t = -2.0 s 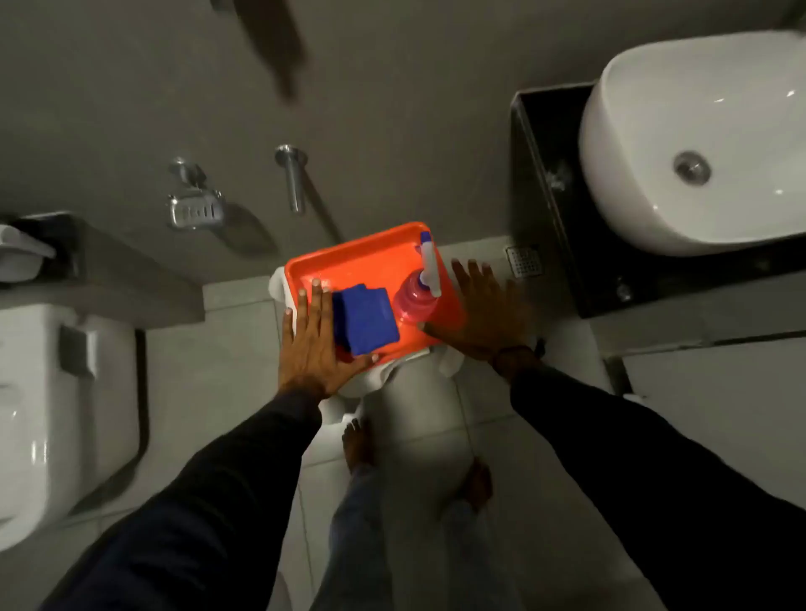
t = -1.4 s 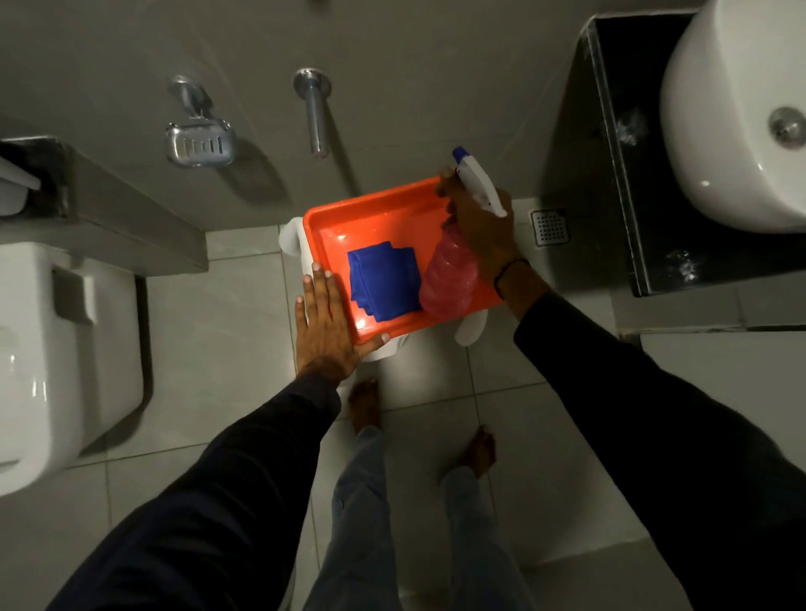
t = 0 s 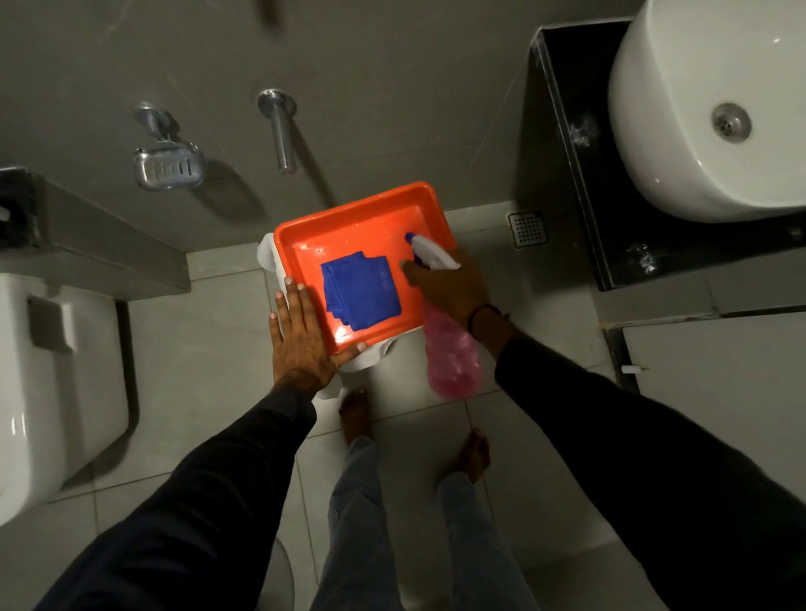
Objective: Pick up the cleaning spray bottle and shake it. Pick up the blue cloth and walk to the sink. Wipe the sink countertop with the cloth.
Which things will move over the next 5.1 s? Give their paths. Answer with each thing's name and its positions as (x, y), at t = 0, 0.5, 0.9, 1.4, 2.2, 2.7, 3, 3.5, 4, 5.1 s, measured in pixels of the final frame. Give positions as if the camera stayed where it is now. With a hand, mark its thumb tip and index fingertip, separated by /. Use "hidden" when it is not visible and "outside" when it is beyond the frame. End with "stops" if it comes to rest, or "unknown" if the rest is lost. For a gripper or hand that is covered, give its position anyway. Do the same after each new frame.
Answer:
pink spray bottle: (448, 330) (428, 249) (440, 249) stops
blue cloth: (360, 290) (360, 290) (360, 290) (366, 289) (509, 356) (663, 290) (639, 262) (635, 257) (626, 247) (573, 48)
left hand: (365, 343)/(303, 291) (364, 344)/(302, 291) (361, 332)/(303, 283) (344, 274)/(337, 254) (486, 353)/(476, 341) (644, 275)/(629, 269) (627, 241)/(600, 230) (658, 279)/(640, 239) (644, 264)/(626, 223) (587, 72)/(584, 39)
right hand: (406, 264)/(414, 261) (432, 209)/(435, 207) (423, 273)/(449, 278) (378, 294)/(394, 297) (527, 349)/(538, 350) (682, 297)/(702, 302) (677, 267)/(676, 268) (805, 141)/outside (707, 145)/(728, 111) (705, 144)/(719, 119)

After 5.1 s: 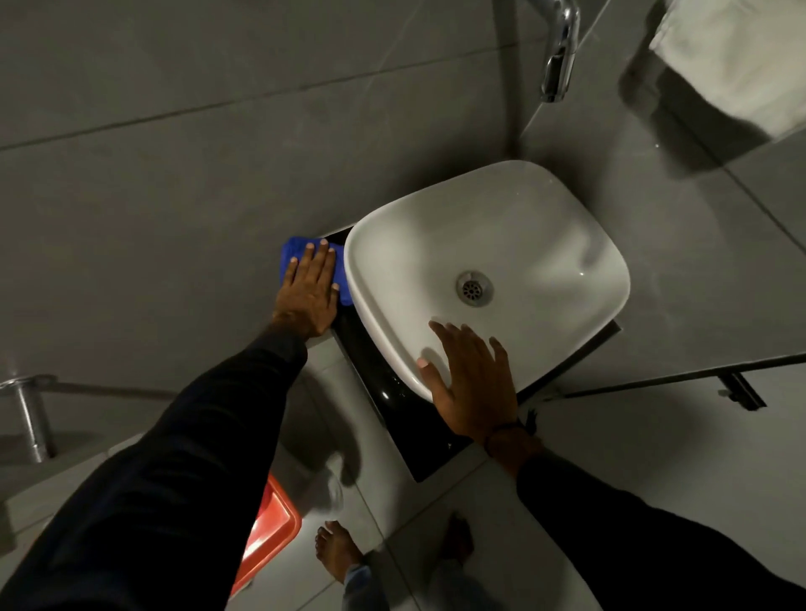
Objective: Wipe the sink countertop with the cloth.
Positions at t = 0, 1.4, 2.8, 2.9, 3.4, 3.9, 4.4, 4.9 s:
blue cloth: (316, 268) (438, 453) (556, 382) (582, 361) (608, 339) (486, 430) (418, 461) (412, 465)
left hand: (334, 287)/(328, 254) (458, 478)/(449, 431) (436, 397)/(425, 347) (436, 397)/(425, 347) (435, 398)/(426, 347) (427, 410)/(412, 360) (371, 468)/(380, 464) (418, 503)/(397, 466)
right hand: (426, 361)/(439, 324) (531, 382)/(524, 371) (559, 394)/(551, 362) (582, 373)/(576, 343) (592, 361)/(593, 329) (474, 464)/(471, 416) (407, 503)/(385, 458) (433, 476)/(407, 450)

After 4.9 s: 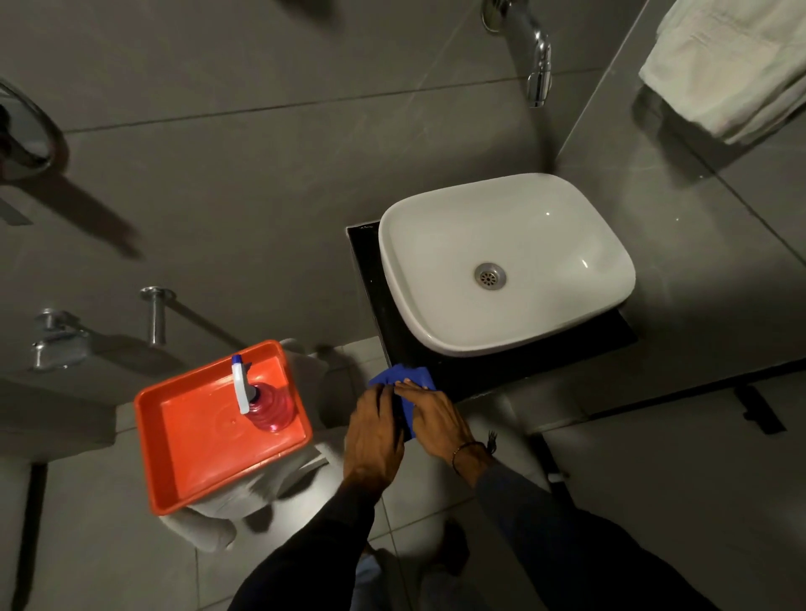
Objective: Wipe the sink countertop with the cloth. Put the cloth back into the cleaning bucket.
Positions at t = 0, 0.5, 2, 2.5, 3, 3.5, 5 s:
blue cloth: (402, 394) (408, 401) (366, 241) (367, 234) (369, 294) (409, 380) (193, 440)
left hand: (401, 425)/(391, 394) (406, 435)/(404, 391) (374, 260)/(382, 234) (375, 250)/(375, 230) (379, 316)/(373, 292) (413, 397)/(408, 370) (181, 446)/(180, 447)
right hand: (417, 406)/(401, 383) (450, 310)/(453, 285) (440, 311)/(457, 277) (441, 313)/(458, 277) (441, 312)/(456, 277) (459, 326)/(467, 308) (218, 452)/(216, 453)

